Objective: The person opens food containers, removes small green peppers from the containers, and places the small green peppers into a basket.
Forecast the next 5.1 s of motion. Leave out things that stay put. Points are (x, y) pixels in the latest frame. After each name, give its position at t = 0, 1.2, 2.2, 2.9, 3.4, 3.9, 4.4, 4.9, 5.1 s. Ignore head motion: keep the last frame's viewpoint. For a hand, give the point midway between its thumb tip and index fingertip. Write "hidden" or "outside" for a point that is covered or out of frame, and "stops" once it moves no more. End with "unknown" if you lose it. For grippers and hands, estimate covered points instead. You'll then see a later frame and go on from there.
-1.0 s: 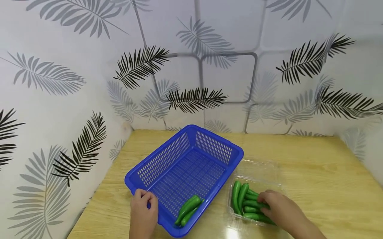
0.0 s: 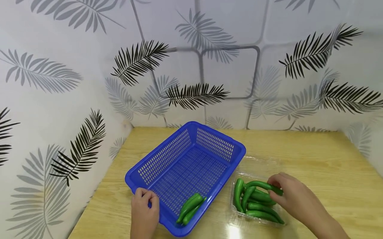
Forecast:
curved green pepper: (262, 185) (217, 174) (186, 194) (182, 203) (181, 204) (183, 200) stops
right hand: (263, 184) (222, 172) (193, 186) (188, 191) (185, 192) (183, 185) (199, 174) (236, 176) (245, 186)

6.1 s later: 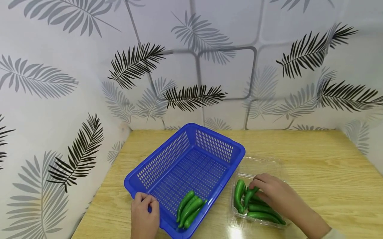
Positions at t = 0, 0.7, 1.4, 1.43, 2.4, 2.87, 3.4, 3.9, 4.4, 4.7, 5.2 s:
small green pepper: (249, 195) (247, 173) (210, 183) (208, 184) (191, 209) (189, 215) (187, 216) (186, 213) (185, 205) stops
right hand: (249, 186) (246, 171) (217, 176) (215, 176) (196, 195) (194, 201) (193, 203) (192, 200) (203, 183) (227, 176) (254, 190)

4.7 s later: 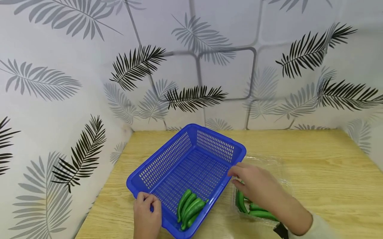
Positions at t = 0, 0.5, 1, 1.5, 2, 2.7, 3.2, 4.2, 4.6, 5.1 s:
pair of green peppers: (259, 195) (259, 195) (257, 194) (261, 194) (263, 177) (232, 170) (202, 178) (182, 204) (183, 212) (188, 210)
right hand: (228, 175) (255, 190) (258, 191) (262, 190) (262, 177) (235, 165) (208, 171) (190, 195) (191, 196) (191, 192)

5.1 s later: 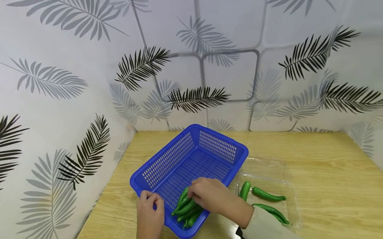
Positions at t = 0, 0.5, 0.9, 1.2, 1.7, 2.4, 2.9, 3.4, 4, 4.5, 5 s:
plump green pepper: (268, 208) (268, 208) (268, 208) (268, 208) (262, 207) (265, 197) (259, 182) (237, 174) (205, 177) (185, 192) (177, 202)
right hand: (194, 191) (215, 182) (238, 184) (254, 193) (266, 204) (265, 198) (259, 182) (240, 173) (211, 174) (194, 184) (186, 190)

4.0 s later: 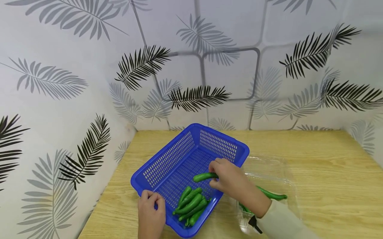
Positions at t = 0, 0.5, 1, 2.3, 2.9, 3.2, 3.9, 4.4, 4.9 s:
plump green pepper: (206, 176) (186, 191) (178, 201) (181, 199) stops
thick green pepper: (269, 195) (269, 195) (269, 195) (269, 195) (269, 195) (269, 195) (263, 192) (263, 192) (261, 178)
right hand: (212, 173) (195, 183) (187, 189) (199, 177) (240, 174) (256, 179) (262, 189) (261, 189) (258, 178)

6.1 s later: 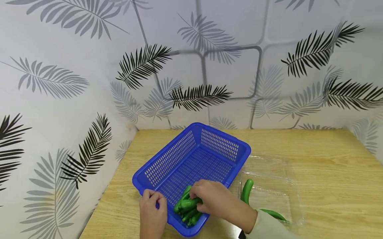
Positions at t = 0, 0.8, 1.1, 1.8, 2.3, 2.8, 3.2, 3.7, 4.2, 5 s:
thick green pepper: (191, 202) (190, 215) (190, 213) (194, 212) stops
long green pepper: (272, 213) (272, 213) (272, 213) (272, 213) (266, 212) (270, 211) (274, 193) (274, 184) (250, 178) (199, 192)
right hand: (197, 196) (195, 206) (194, 202) (229, 183) (264, 207) (266, 207) (271, 192) (269, 182) (248, 176) (204, 185)

